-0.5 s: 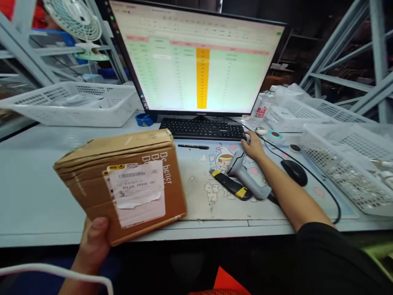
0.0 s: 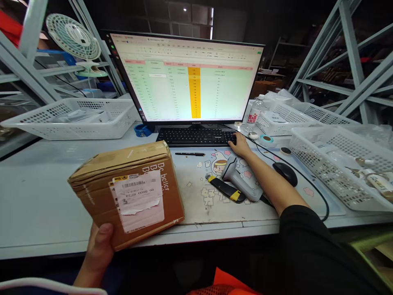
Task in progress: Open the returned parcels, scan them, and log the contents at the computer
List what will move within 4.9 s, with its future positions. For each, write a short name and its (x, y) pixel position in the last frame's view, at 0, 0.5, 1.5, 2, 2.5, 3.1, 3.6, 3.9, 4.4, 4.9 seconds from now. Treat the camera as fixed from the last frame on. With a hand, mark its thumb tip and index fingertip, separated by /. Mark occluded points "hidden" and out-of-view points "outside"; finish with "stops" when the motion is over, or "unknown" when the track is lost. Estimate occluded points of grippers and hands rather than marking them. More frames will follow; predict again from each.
brown cardboard parcel with white label: (130, 196) (132, 195) (143, 200) (143, 201) (141, 198) (148, 199) (147, 200) (150, 199) (145, 200) (144, 201)
black wired computer mouse: (286, 173) (286, 173) (286, 173) (281, 172) (285, 171) (281, 173) (279, 174) stops
right hand: (228, 141)/(231, 135) (226, 139)/(230, 135) (273, 162)/(273, 154) (276, 171)/(279, 161) unknown

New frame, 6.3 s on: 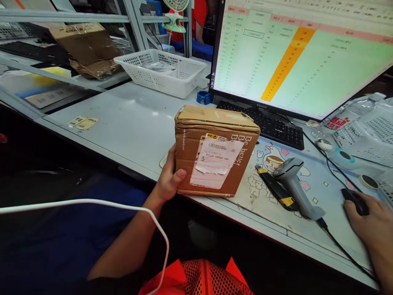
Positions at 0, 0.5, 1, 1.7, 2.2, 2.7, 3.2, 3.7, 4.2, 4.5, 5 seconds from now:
brown cardboard parcel with white label: (214, 152) (214, 153) (213, 153) (206, 159) stops
black wired computer mouse: (355, 202) (355, 202) (355, 202) (352, 201) (352, 201) (350, 201) (350, 200) (348, 200) stops
right hand: (349, 199)/(356, 192) (348, 199)/(356, 192) (350, 199)/(357, 192) (342, 197)/(346, 190) (344, 197)/(343, 190) stops

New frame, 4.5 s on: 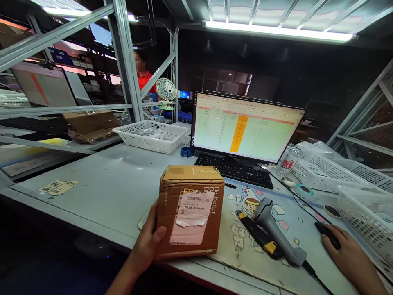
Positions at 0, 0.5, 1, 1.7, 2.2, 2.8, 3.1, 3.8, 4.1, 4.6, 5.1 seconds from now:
brown cardboard parcel with white label: (190, 212) (190, 212) (190, 212) (190, 212) (190, 212) (185, 210) (180, 209) (186, 212) stops
black wired computer mouse: (328, 235) (328, 235) (328, 235) (328, 235) (328, 235) (331, 231) (333, 233) (339, 240) stops
right hand: (323, 233)/(322, 225) (323, 233)/(322, 225) (323, 233)/(322, 225) (322, 233)/(321, 224) (322, 233)/(321, 224) (326, 226)/(326, 216) (284, 185)/(283, 179) (260, 179)/(258, 174) stops

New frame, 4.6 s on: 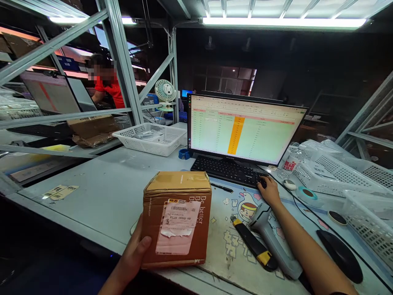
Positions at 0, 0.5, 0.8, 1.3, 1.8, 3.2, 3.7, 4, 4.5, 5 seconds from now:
brown cardboard parcel with white label: (177, 220) (177, 220) (171, 218) (174, 220) (179, 219) (184, 217) (184, 218) (183, 218) (160, 202) (139, 198)
black wired computer mouse: (340, 255) (340, 255) (340, 255) (340, 255) hidden (328, 246) stops
left hand: (150, 229)/(155, 207) (150, 229)/(155, 207) (148, 229)/(152, 210) (149, 229)/(154, 209) (150, 230)/(157, 204) (151, 234)/(156, 204) (151, 234)/(157, 204) (151, 233)/(156, 203) (138, 221)/(125, 196) unknown
right hand: (259, 182)/(260, 177) (259, 182)/(260, 177) (256, 181)/(257, 177) (237, 172)/(240, 166) (300, 206)/(301, 201) (325, 242)/(327, 233) (326, 242)/(329, 233) (326, 241)/(328, 234) (325, 241)/(326, 233) (323, 240)/(323, 232)

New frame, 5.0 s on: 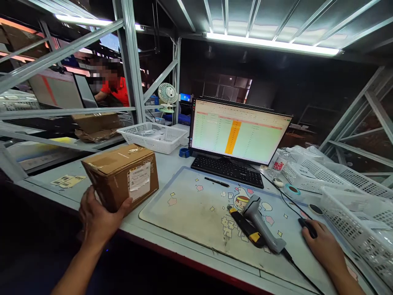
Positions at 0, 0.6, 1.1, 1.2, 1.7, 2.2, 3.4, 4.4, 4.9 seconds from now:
brown cardboard parcel with white label: (148, 186) (123, 178) stops

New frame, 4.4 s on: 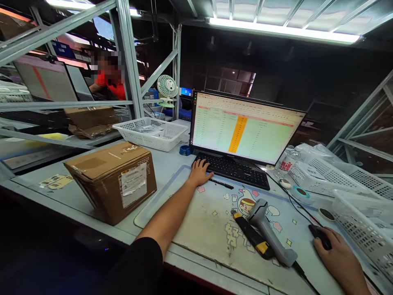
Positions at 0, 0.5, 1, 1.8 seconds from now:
left hand: (213, 173)/(209, 165) (239, 176)/(235, 167) (250, 178)/(244, 167) (202, 182)/(201, 173)

